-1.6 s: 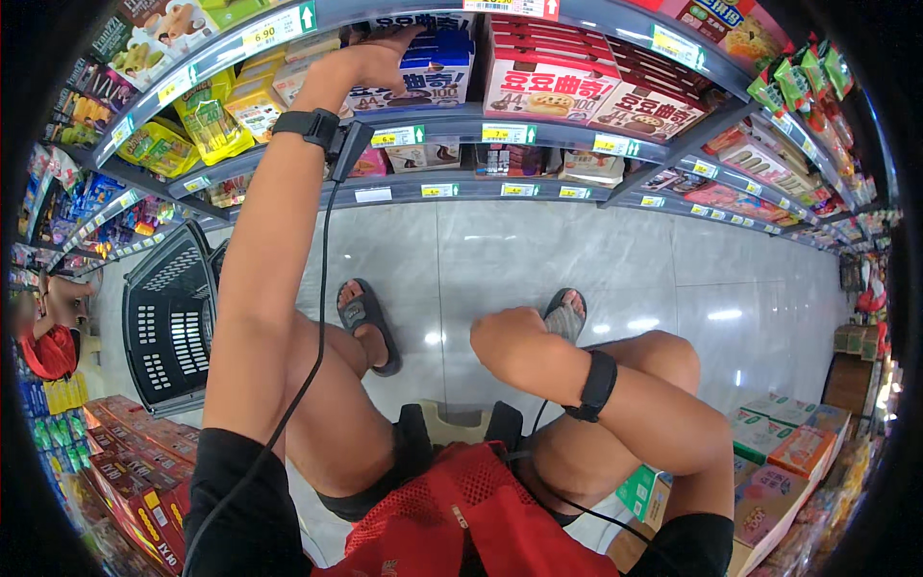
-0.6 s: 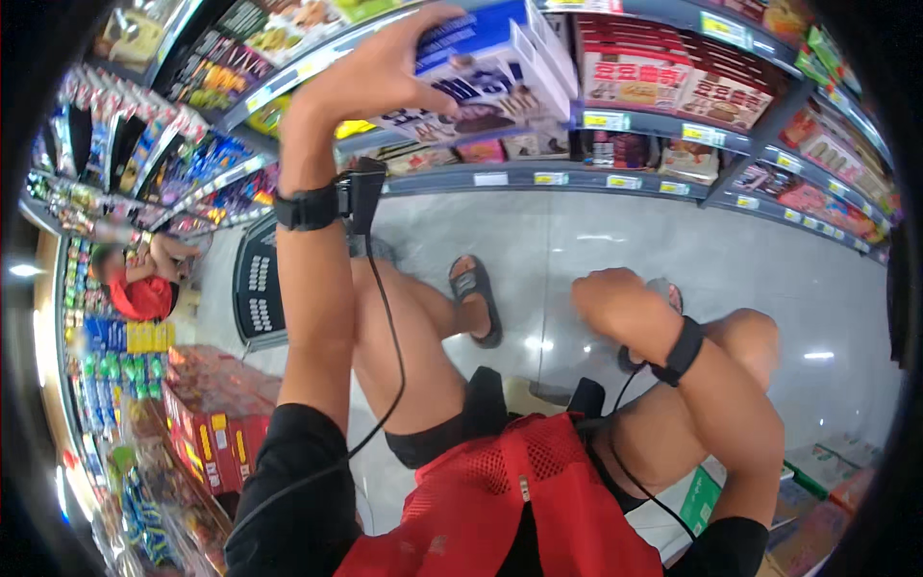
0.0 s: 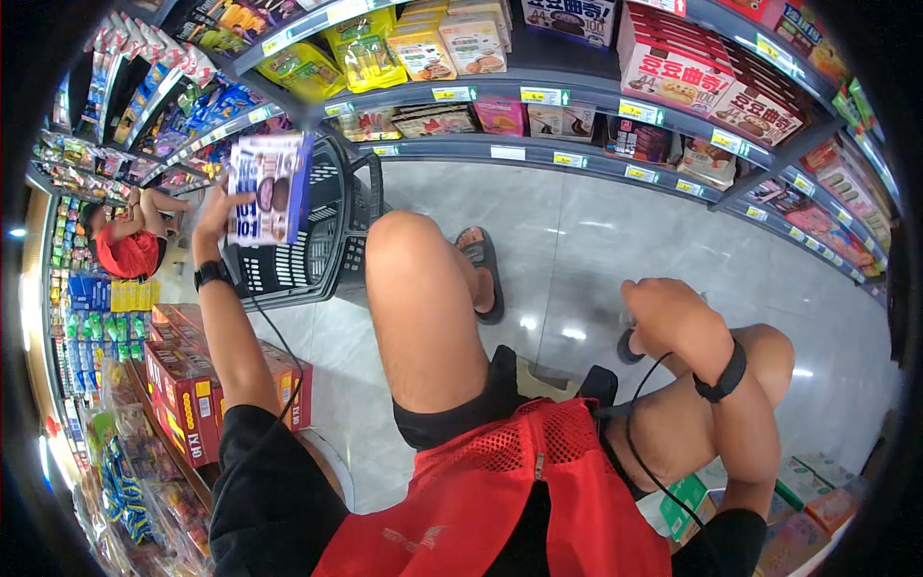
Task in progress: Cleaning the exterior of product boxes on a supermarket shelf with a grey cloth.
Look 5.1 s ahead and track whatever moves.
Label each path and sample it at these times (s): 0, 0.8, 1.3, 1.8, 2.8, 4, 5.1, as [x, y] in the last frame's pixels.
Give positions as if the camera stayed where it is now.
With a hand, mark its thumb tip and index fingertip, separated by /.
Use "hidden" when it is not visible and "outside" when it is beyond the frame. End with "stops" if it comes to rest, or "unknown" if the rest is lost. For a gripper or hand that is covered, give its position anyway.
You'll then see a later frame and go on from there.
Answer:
blue and white cookie box: [568, 17] [568, 17] [568, 17] [568, 17] [568, 17] [561, 15] [279, 246]
grey cloth: [629, 317] [658, 309] [656, 300] [659, 322] [674, 320] [623, 310] [669, 260]
dark wheeled shopping basket: [306, 224] [306, 224] [306, 224] [316, 235] [324, 260] [309, 265] [309, 265]
left hand: [252, 195]/[246, 171] [341, 256]/[345, 240] [293, 249]/[298, 231] [320, 329]/[310, 322] [359, 308]/[334, 287] [546, 16]/outside [258, 244]/[254, 235]
right hand: [646, 320]/[641, 309] [604, 346]/[599, 332] [603, 339]/[601, 326] [601, 358]/[596, 344] [615, 353]/[613, 334] [579, 323]/[579, 289] [645, 294]/[643, 286]

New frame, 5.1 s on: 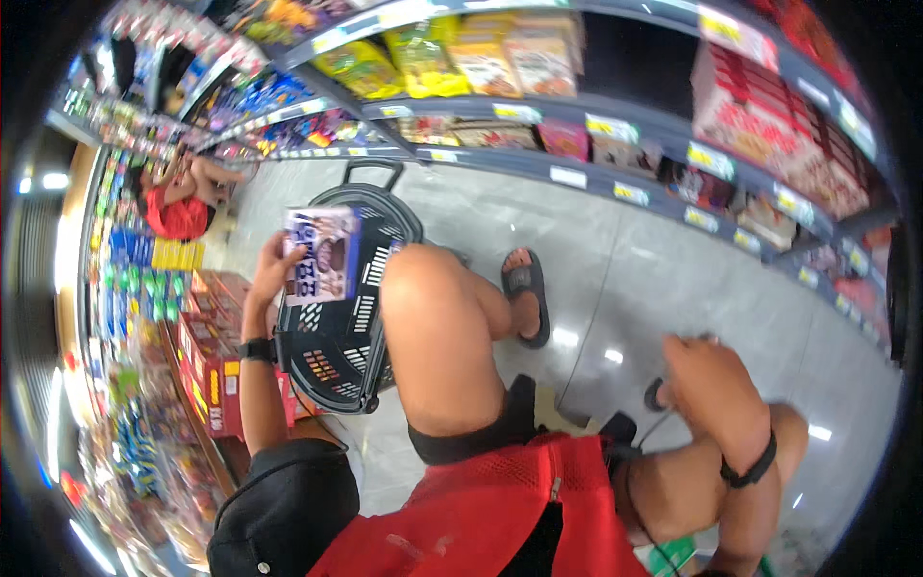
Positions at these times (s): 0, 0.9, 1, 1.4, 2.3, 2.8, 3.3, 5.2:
blue and white cookie box: [322, 255] [379, 266] [376, 256] hidden hidden hidden [378, 260] [378, 260]
grey cloth: [707, 342] [670, 344] [667, 331] [703, 272] [663, 223] [648, 184] [636, 85] [636, 36]
left hand: [300, 252]/[297, 241] [370, 296]/[371, 296] [361, 277]/[367, 272] [487, 178]/[502, 153] [661, 198]/[656, 195] [610, 138]/[595, 125] [604, 75]/[592, 47] [600, 353]/[607, 317]
right hand: [675, 373]/[675, 364] [686, 354]/[686, 337] [684, 350]/[685, 331] [723, 267]/[722, 244] [676, 257]/[678, 239] [694, 225]/[702, 203] [676, 120]/[672, 85] [618, 52]/[624, 53]

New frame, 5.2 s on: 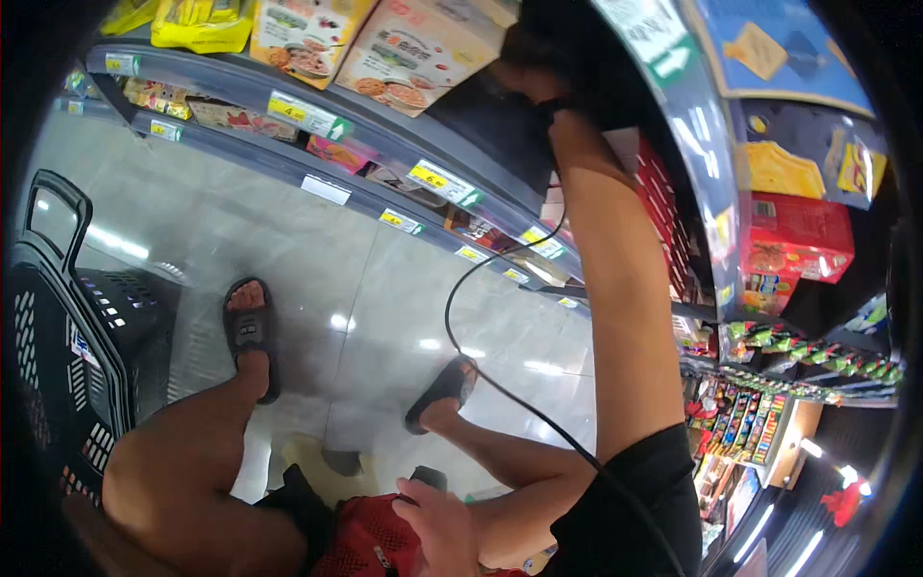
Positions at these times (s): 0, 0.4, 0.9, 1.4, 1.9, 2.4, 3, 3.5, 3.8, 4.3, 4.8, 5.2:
grey cloth: [522, 58] [461, 100] [470, 58] [517, 106] [504, 143] [614, 308] [548, 460] [430, 464] [433, 441] [438, 429] [445, 423] [485, 449]
left hand: [446, 501]/[440, 461] [507, 534]/[495, 495] [420, 481]/[406, 468] [419, 532]/[479, 528] [451, 576]/[513, 563] [431, 483]/[475, 448] [430, 352]/[444, 321] [653, 192]/[654, 154] [656, 141]/[664, 115] [652, 158]/[653, 128] [652, 130]/[654, 98] [518, 179]/[516, 127]
right hand: [488, 64]/[484, 61] [425, 126]/[456, 85] [523, 90]/[493, 92] [494, 101]/[503, 81] [482, 142]/[492, 130] [678, 317]/[649, 293] [585, 426]/[538, 443] [386, 510]/[374, 492] [401, 485]/[388, 463] [411, 482]/[390, 447] [413, 464]/[400, 446] [477, 484]/[455, 452]

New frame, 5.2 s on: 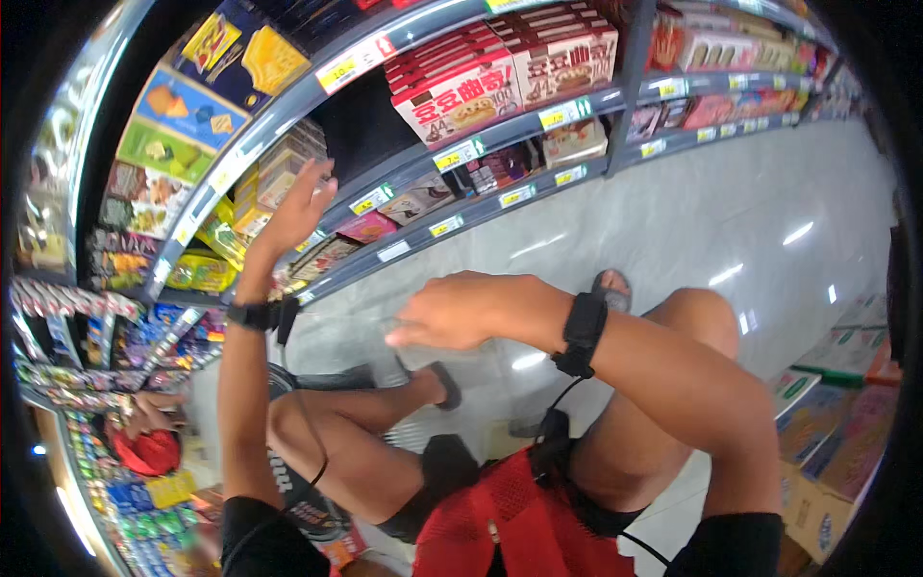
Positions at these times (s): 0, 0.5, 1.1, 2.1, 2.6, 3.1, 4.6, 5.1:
blue and white cookie box: [305, 414] [305, 414] [305, 414] [305, 414] [305, 414] [306, 408] [396, 367] [351, 342]
grey cloth: [470, 329] [420, 320] [455, 282] [589, 193] [544, 179] [461, 232] [443, 338] [455, 251]
left hand: [327, 189]/[325, 169] [353, 288]/[355, 263] [352, 293]/[368, 272] [243, 367]/[248, 356] [312, 419]/[322, 429] [317, 417]/[322, 422] [425, 332]/[442, 303] [407, 331]/[426, 293]
right hand: [399, 348]/[424, 339] [427, 276]/[391, 289] [469, 199]/[416, 206] [654, 276]/[636, 256] [597, 254]/[572, 242] [474, 281]/[455, 255] [465, 366]/[446, 322] [457, 312]/[460, 254]

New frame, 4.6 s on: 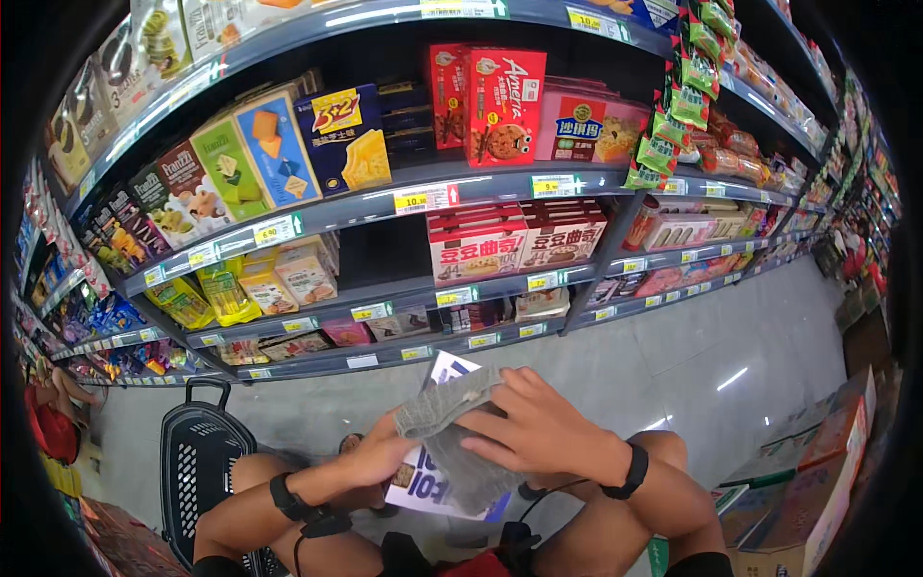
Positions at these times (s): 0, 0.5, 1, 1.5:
blue and white cookie box: [450, 440] [444, 413] [450, 398] [437, 341]
grey cloth: [461, 433] [482, 371] [431, 425] [404, 423]
left hand: [432, 431]/[446, 411] [428, 424]/[441, 399] [398, 394]/[434, 400] [365, 347]/[422, 361]
right hand: [475, 457]/[467, 421] [476, 416]/[484, 374] [432, 488]/[432, 450] [441, 470]/[421, 446]

